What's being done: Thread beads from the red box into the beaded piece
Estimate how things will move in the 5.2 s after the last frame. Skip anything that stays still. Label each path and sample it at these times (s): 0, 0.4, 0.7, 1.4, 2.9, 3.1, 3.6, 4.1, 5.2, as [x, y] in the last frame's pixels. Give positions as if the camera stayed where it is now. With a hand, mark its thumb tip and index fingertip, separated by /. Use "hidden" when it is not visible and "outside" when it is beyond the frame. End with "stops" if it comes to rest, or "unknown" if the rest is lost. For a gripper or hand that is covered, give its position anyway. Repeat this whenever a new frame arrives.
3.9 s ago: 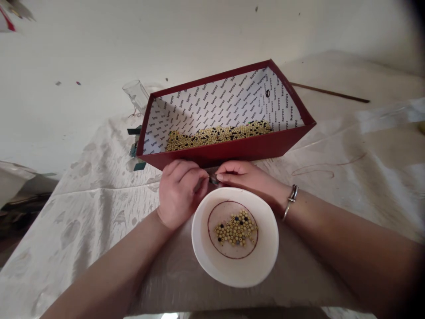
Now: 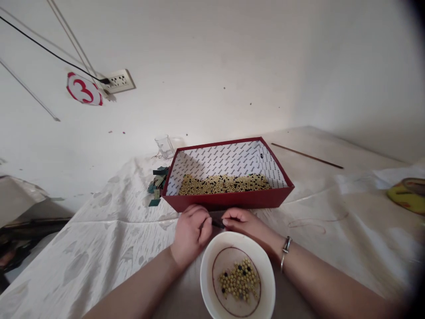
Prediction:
left hand: [211, 219]/[210, 226] [215, 220]/[208, 227] [215, 219]/[210, 224] [212, 216]/[208, 226] [216, 219]/[219, 213] [221, 222]/[228, 213] [219, 222]/[227, 212] [218, 220]/[219, 220] [219, 223]/[220, 222]

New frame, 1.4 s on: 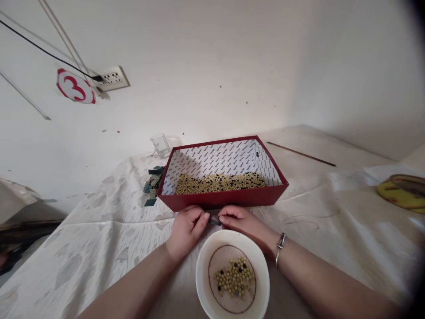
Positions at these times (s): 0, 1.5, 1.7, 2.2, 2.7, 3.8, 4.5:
left hand: [208, 215]/[204, 225] [212, 218]/[215, 211] [217, 221]/[224, 211] [215, 221]/[222, 211] [214, 219]/[215, 219] stops

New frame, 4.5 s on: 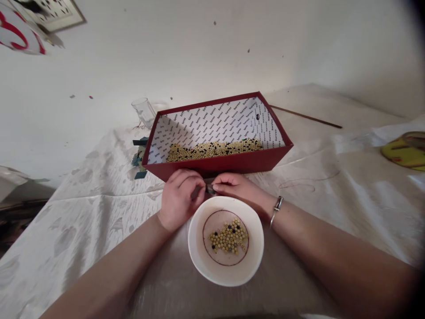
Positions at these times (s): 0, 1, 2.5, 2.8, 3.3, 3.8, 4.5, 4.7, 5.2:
left hand: [205, 190]/[206, 188] [189, 201]/[193, 194] [200, 166]/[202, 161] [206, 186]/[214, 178] [207, 189]/[214, 181] [205, 187]/[207, 185] stops

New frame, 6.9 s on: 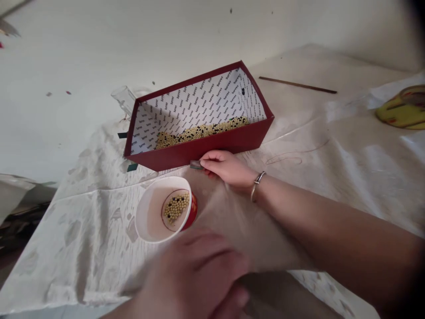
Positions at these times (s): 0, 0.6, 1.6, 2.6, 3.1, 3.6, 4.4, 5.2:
white and red paper bowl: [166, 209] [166, 209] [171, 211] [202, 209] stops

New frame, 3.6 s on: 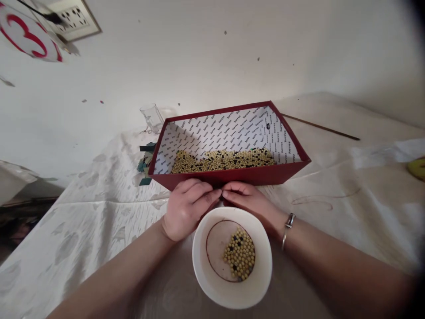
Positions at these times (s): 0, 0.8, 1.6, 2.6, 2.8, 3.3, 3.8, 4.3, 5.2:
left hand: [214, 202]/[222, 191] [217, 201]/[224, 188] [215, 204]/[222, 194] [214, 201]/[217, 197] [214, 201]/[217, 197] [214, 201]/[217, 195] [213, 200]/[215, 197] stops

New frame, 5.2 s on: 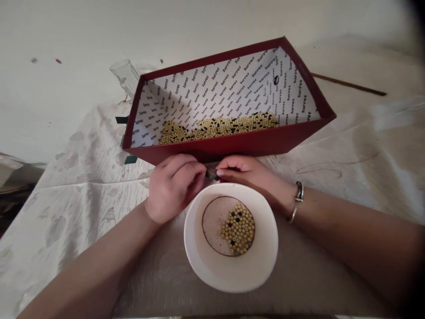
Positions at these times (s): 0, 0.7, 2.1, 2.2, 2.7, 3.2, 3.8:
left hand: [201, 175]/[204, 171] [157, 133]/[164, 123] [210, 175]/[218, 164] [209, 175]/[219, 163] [210, 176]/[210, 171] stops

